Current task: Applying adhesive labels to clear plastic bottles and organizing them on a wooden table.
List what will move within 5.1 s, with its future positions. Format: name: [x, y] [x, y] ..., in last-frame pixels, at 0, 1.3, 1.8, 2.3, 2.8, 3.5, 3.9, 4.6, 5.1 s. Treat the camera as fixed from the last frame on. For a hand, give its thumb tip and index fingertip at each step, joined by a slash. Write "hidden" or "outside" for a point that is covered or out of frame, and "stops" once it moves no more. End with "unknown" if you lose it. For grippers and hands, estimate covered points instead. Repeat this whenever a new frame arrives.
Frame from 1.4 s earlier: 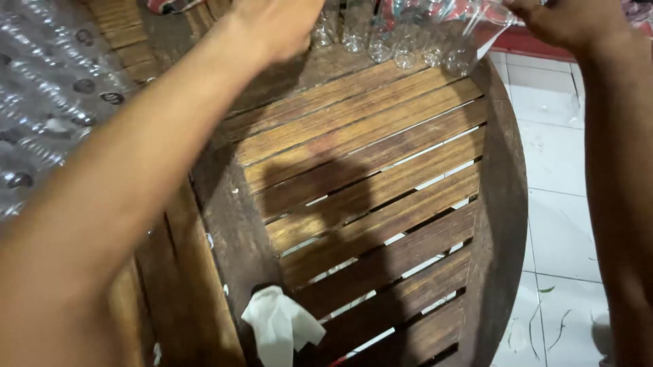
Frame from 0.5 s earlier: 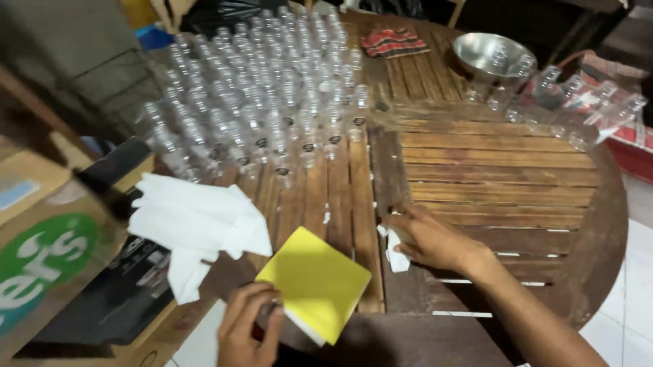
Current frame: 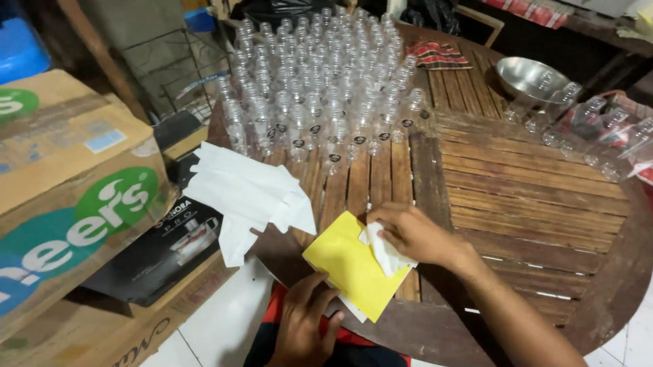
clear bottle with black label: [334, 151] [336, 139] [339, 163] [384, 149] [380, 149] [383, 145] stops
clear bottle with black label: [385, 126] [363, 128] [368, 138] [418, 151] stops
left hand: [341, 313]/[337, 292] [331, 145]/[338, 119] [332, 137]/[335, 137] [404, 97]/[417, 82] [404, 89]/[415, 87] [400, 83]/[408, 81] stops
right hand: [378, 235]/[366, 226] [363, 121]/[351, 100] [375, 125]/[374, 109] [440, 105]/[436, 90] [441, 96]/[431, 92] stops

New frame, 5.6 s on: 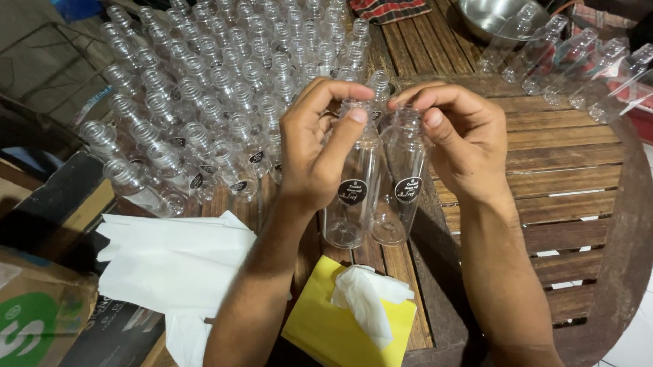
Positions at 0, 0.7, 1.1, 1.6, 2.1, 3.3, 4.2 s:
clear bottle with black label: [399, 178] [400, 179] [400, 179] [400, 180] [399, 179] [409, 185] [416, 174]
right hand: [424, 118]/[412, 108] [426, 118]/[413, 110] [428, 119]/[415, 109] [426, 119]/[413, 109] [425, 117]/[414, 109] [442, 118]/[424, 111] [458, 120]/[448, 103]

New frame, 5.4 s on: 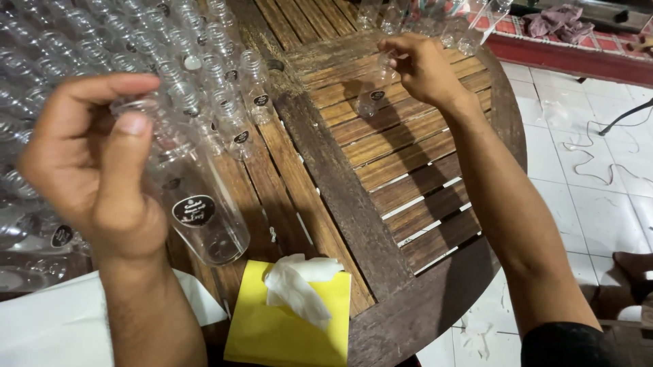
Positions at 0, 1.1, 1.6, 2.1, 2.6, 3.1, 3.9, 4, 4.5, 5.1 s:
clear bottle with black label: [186, 186] [143, 192] [139, 193] [138, 195] [134, 193] [139, 191] [207, 170] [212, 163] [200, 170] [234, 147]
clear bottle with black label: [377, 87] [376, 84] [367, 115] stops
unlabelled clear bottle: [368, 14] [368, 14] [368, 14] [368, 14] [368, 14] [368, 14] [368, 14] [368, 14] outside outside
left hand: [143, 117]/[145, 85] [64, 126]/[62, 86] [57, 128]/[49, 89] [55, 125]/[47, 86] [56, 123]/[53, 81] [65, 121]/[62, 83] [171, 129]/[170, 112] [178, 126]/[172, 108] [195, 165]/[196, 160] [216, 136]/[214, 127]
right hand: [397, 63]/[379, 51] [386, 68]/[377, 40] [387, 91]/[365, 93] [386, 106]/[364, 90] [381, 106]/[363, 88] [374, 112]/[368, 63] outside outside outside outside

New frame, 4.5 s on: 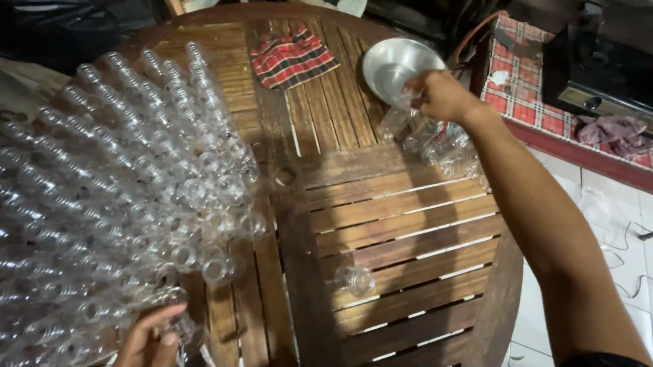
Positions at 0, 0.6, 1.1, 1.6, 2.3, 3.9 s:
clear bottle with black label: [182, 331] [217, 309] [235, 287] [247, 278] [260, 269] [264, 274]
unlabelled clear bottle: [398, 116] [394, 81] [398, 48] stops
unlabelled clear bottle: [420, 135] [420, 135] [430, 125] [444, 53] [411, 70] hidden
unlabelled clear bottle: [450, 159] [450, 159] [450, 159] [450, 159] [450, 159] [406, 83]
left hand: [176, 334]/[182, 312] [203, 298]/[206, 279] [215, 283]/[227, 263] [231, 271]/[240, 248] [248, 256]/[254, 239] [254, 260]/[259, 249]
right hand: [419, 109]/[406, 94] [396, 109]/[393, 96] [427, 134]/[429, 126] [454, 73]/[454, 64] [456, 140]/[449, 135] [411, 84]/[410, 70]

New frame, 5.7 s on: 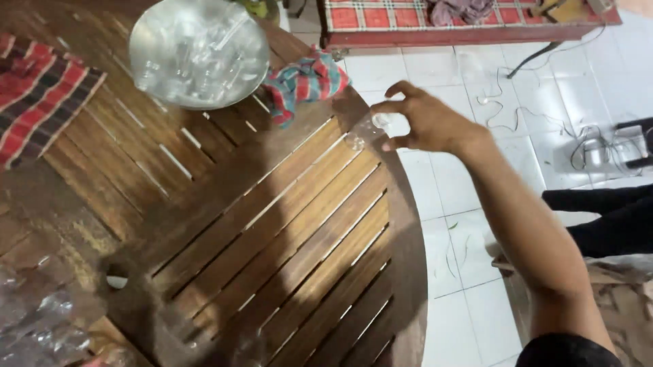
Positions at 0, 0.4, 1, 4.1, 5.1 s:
clear bottle with black label: [248, 350] [248, 350] [248, 350] [248, 350] [190, 157]
unlabelled clear bottle: [367, 131] [164, 66] [72, 106] hidden hidden
right hand: [381, 149]/[369, 117] [270, 56]/[251, 28] [175, 90]/[164, 67] unknown

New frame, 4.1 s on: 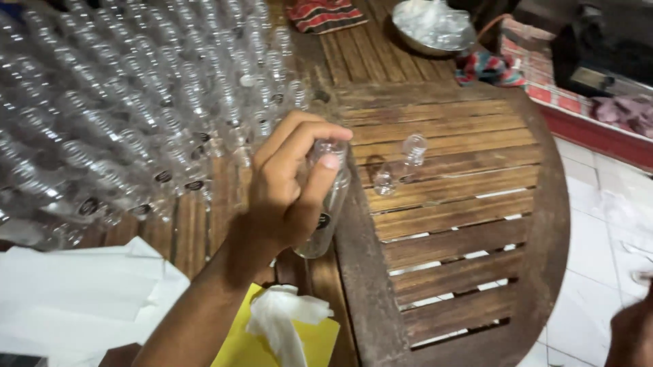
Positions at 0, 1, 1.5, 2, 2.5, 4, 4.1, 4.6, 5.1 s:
clear bottle with black label: [323, 202] [287, 154] [277, 141] [269, 148] [229, 129] [231, 161] [237, 162] stops
clear bottle with black label: [400, 164] [406, 47] [405, 51] [393, 52] stops
clear bottle with black label: [293, 112] [293, 112] [293, 112] [293, 112] [297, 112] [338, 175] [332, 184] [331, 168] [327, 167]
left hand: [328, 157]/[346, 140] [285, 125]/[297, 119] [277, 112]/[288, 108] [261, 116]/[280, 107] [231, 100]/[257, 93] [212, 87]/[252, 79] [217, 89]/[254, 79] [218, 94]/[249, 88] [217, 92]/[243, 85]

